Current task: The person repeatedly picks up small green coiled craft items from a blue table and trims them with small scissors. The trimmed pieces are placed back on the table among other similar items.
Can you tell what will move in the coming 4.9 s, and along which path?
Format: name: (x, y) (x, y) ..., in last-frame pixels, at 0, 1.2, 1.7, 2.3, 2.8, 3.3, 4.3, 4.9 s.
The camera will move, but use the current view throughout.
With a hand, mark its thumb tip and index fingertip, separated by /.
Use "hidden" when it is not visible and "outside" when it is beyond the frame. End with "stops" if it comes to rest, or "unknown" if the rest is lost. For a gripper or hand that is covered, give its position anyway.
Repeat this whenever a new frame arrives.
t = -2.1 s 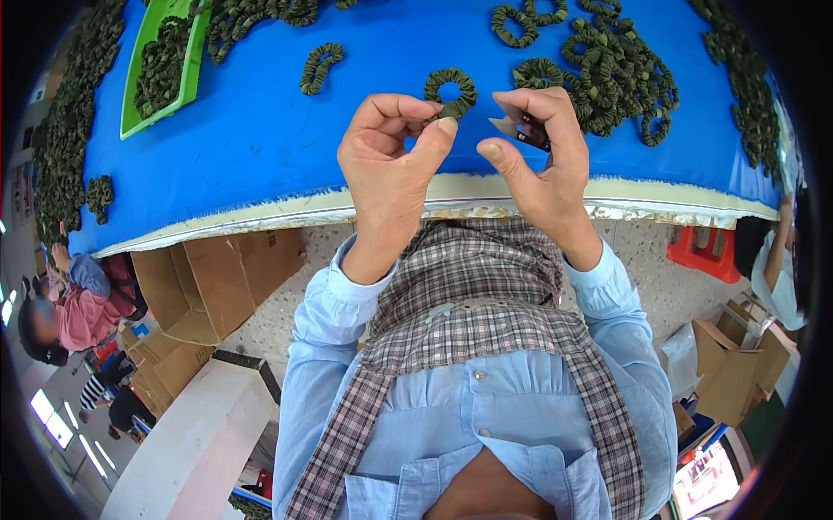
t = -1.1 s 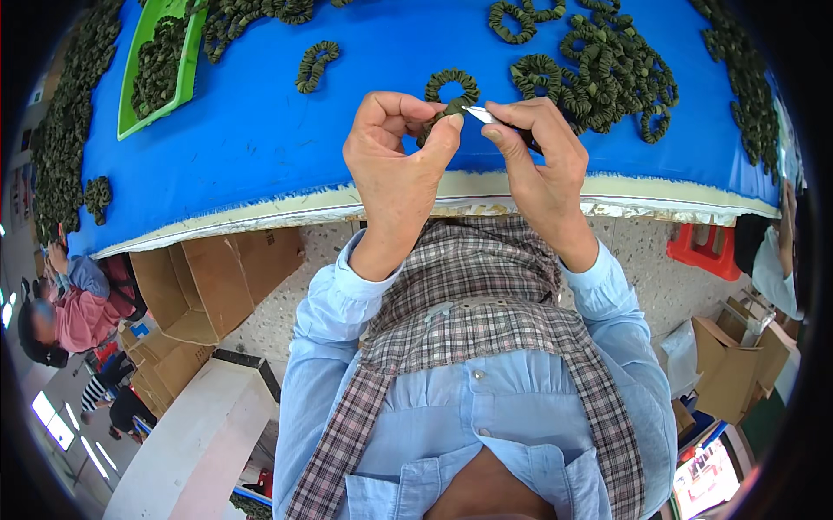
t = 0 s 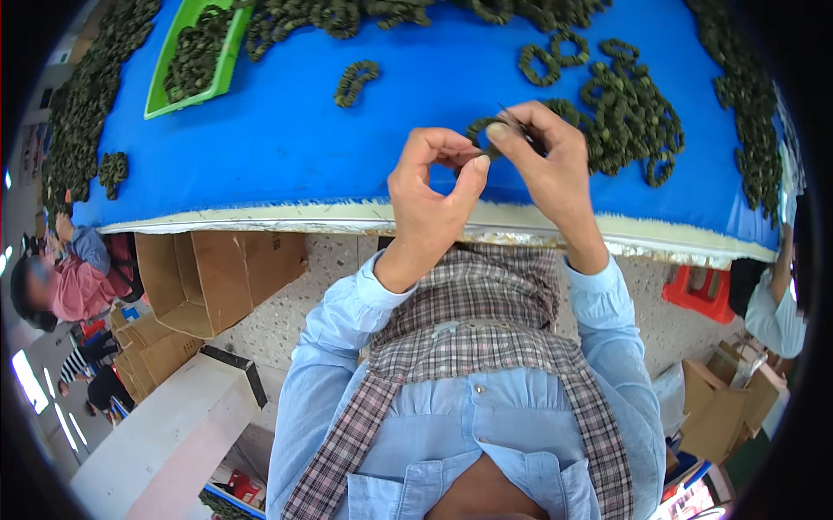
small thread scissors: (523, 129) (496, 142) (484, 142) (480, 141) (500, 147) (493, 149) (533, 136) (574, 117)
green coiled hair tie: (483, 138) (508, 110) stops
green coiled hair tie: (354, 82) (454, 127) (456, 126) (454, 126) (459, 125) (465, 127) (466, 153) (520, 133)
left hand: (479, 158)/(466, 144) (444, 132)/(433, 124) (451, 140)/(443, 126) (449, 138)/(441, 126) (440, 138)/(446, 131) (443, 137)/(446, 141) (457, 163)/(443, 140) (415, 123)/(392, 89)
right hand: (492, 133)/(499, 129) (491, 153)/(504, 136) (481, 155)/(493, 134) (479, 154)/(490, 135) (495, 160)/(505, 139) (490, 162)/(501, 142) (497, 142)/(487, 129) (551, 126)/(542, 105)

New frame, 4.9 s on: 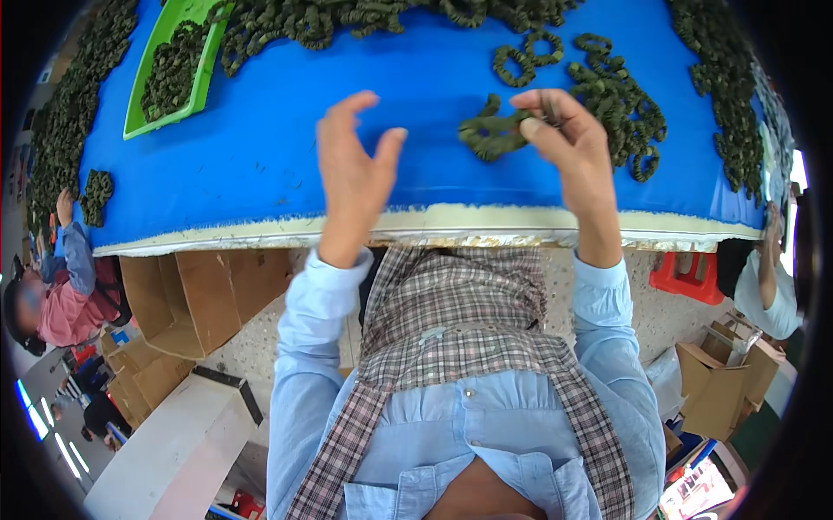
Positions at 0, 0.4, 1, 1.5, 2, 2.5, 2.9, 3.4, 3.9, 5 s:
small thread scissors: (549, 114) (461, 121) (523, 92) (558, 78) (562, 71) (503, 93) (521, 109) (528, 111) (513, 125) (529, 139)
green coiled hair tie: hidden hidden hidden hidden (476, 47) (443, 97) (454, 114) (481, 134) (477, 136) (498, 143)
left hand: (391, 131)/(367, 99) (409, 150)/(381, 97) (493, 71)/(495, 40) (556, 19)/(558, 1) (446, 83)/(455, 69) (438, 139)/(436, 115) (433, 128)/(428, 112) (454, 140)/(449, 125) (456, 140)/(455, 106) (466, 139)/(465, 111)
right hand: (527, 125)/(517, 104) (453, 126)/(465, 92) (542, 76)/(565, 60) (556, 82)/(571, 61) (559, 69)/(572, 57) (461, 93)/(462, 82) (477, 106)/(474, 94) (483, 106)/(481, 109) (483, 137)/(499, 88) (508, 147)/(521, 115)

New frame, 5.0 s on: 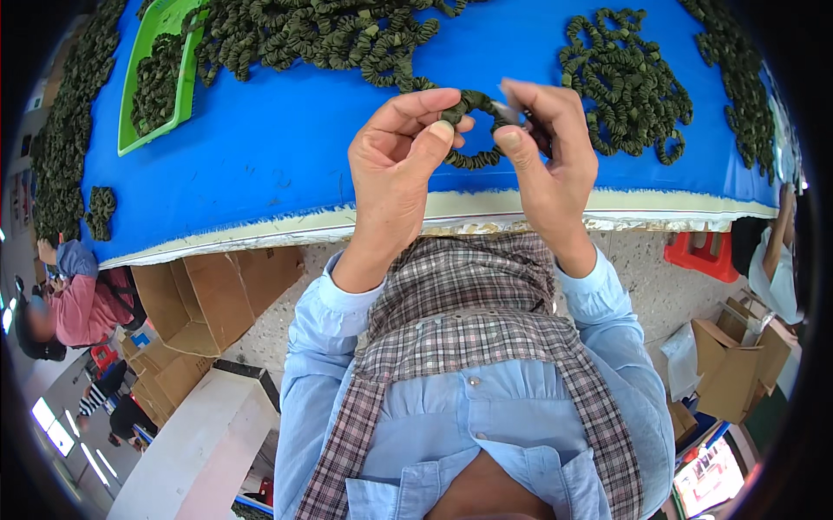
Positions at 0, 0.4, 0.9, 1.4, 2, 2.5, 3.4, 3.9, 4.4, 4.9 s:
small thread scissors: (518, 120) (517, 113) (505, 96) (571, 75) (446, 66) (476, 84) (515, 111) (515, 50) (444, 42) (458, 52)
green coiled hair tie: (474, 130) (471, 144) (471, 141) (579, 109) (537, 95) (537, 95) hidden hidden hidden hidden
green coiled hair tie: (416, 86) (416, 86) (416, 86) (416, 86) (401, 83) (420, 118) (440, 109) (515, 82) stops
green coiled hair tie: hidden hidden hidden hidden hidden hidden (382, 66) (382, 66) (391, 73) (397, 83)
left hand: (448, 124)/(446, 94) (450, 128)/(444, 115) (445, 126)/(464, 131) (450, 152)/(447, 128) (381, 116)/(381, 101) (406, 110)/(401, 90) (439, 127)/(422, 101) (450, 257)/(468, 215) (392, 101)/(365, 71) (407, 105)/(398, 95)
right hand: (495, 129)/(507, 93) (481, 107)/(486, 113) (482, 99)/(475, 110) (562, 78)/(572, 74) (411, 74)/(424, 78) (448, 91)/(442, 110) (477, 120)/(466, 102) (495, 48)/(498, 32) (414, 59)/(430, 60) (433, 61)/(442, 78)

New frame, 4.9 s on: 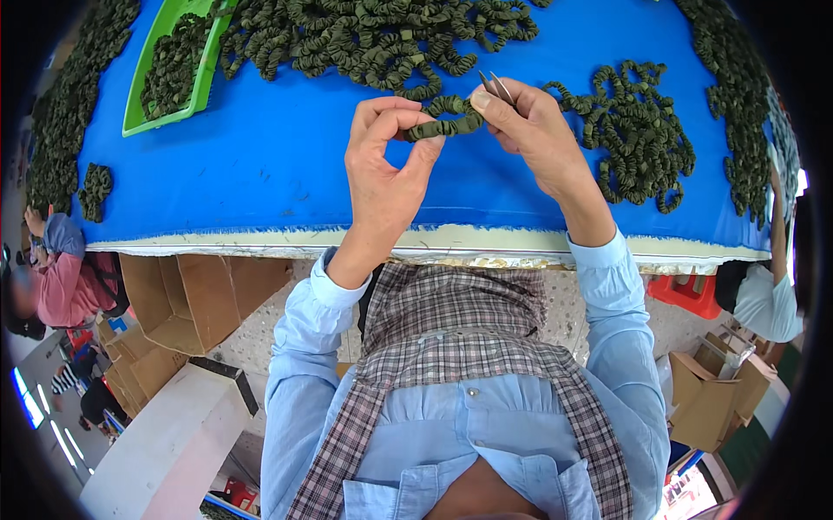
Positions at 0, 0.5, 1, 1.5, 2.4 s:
small thread scissors: (498, 92) (506, 92) (513, 91) (516, 94) (495, 132)
green coiled hair tie: (444, 118) (540, 149) stops
green coiled hair tie: (454, 60) (454, 60) (458, 103) (470, 117) (467, 152)
left hand: (440, 136)/(433, 125) (500, 208)/(509, 165) (446, 121)/(429, 96) (437, 120)/(443, 112) (447, 140)/(471, 133)
right hand: (475, 98)/(477, 114) (528, 82)/(526, 69) (488, 106)/(482, 99) (497, 97)/(482, 99) (477, 139)/(458, 140)

